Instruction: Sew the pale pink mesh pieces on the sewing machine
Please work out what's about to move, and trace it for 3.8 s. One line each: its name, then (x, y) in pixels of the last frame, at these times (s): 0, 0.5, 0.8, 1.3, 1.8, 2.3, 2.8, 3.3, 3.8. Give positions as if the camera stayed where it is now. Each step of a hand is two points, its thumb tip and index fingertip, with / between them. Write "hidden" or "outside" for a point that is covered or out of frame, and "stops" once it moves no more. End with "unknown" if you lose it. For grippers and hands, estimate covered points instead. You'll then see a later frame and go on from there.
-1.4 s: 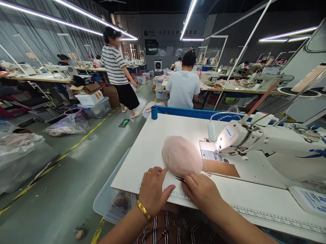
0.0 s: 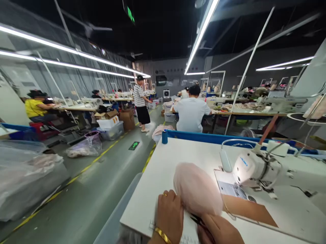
orange thread snips: (199, 221) (194, 217) (190, 212) (184, 204) (205, 226) (198, 214) (196, 212) (196, 212) (195, 216)
left hand: (178, 203)/(180, 204) (175, 210)/(178, 212) (178, 209)/(180, 214) (179, 211)/(183, 215) (180, 211)/(183, 209) (188, 210)/(187, 209) (190, 210)/(192, 211) (191, 210)/(193, 213) (187, 212)/(190, 221)
right hand: (203, 219)/(205, 229) (203, 219)/(202, 226) (202, 212)/(199, 221) (191, 206)/(190, 211) (209, 225)/(211, 235) (207, 213)/(209, 226) (207, 214)/(210, 227) (207, 213)/(210, 226) (207, 216)/(210, 230)

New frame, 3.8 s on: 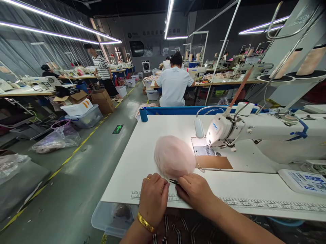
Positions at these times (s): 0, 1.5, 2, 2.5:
pale pink mesh stack: (174, 157) (174, 157) (176, 156) (178, 166)
orange thread snips: (174, 182) (224, 167) stops
right hand: (180, 181)/(183, 191) outside (222, 172)/(215, 169) (192, 171)/(187, 162)

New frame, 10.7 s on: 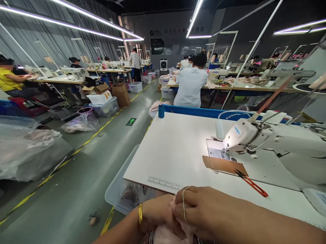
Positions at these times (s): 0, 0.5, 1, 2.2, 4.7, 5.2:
pale pink mesh stack: (172, 230) outside outside (135, 201) hidden hidden
brown pencil: (270, 100) (270, 100) (270, 100) (270, 100) (270, 100) (252, 134)
white tie string: (184, 202) (180, 219) (164, 221) hidden hidden hidden
clear plastic bag: (133, 195) (133, 195) (133, 195) (130, 181) hidden hidden
left hand: (191, 243)/(191, 227) outside/(180, 194) (154, 211)/(160, 204) (131, 191)/(129, 190) unknown
right hand: (189, 232)/(177, 226) (191, 239)/(152, 233) (172, 241)/(140, 228) (148, 211)/(137, 206) (299, 97)/(287, 96) unknown

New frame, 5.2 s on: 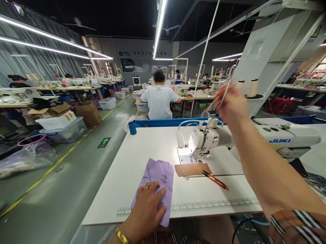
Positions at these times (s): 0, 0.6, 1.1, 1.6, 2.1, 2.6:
brown pencil: (200, 136) (195, 183) (184, 179) stops
left hand: (161, 203)/(168, 188) (168, 216)/(178, 200) (172, 217)/(170, 188) stops

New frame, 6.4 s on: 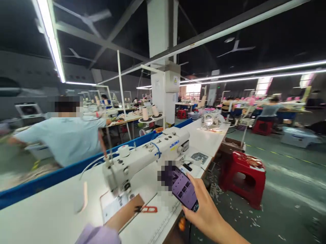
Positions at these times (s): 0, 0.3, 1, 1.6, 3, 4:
purple paper ticket: (99, 237) (99, 237) outside outside outside outside
black smartphone: (182, 188) outside outside outside outside outside
right hand: (186, 203)/(186, 174) outside/(139, 240) outside outside outside outside

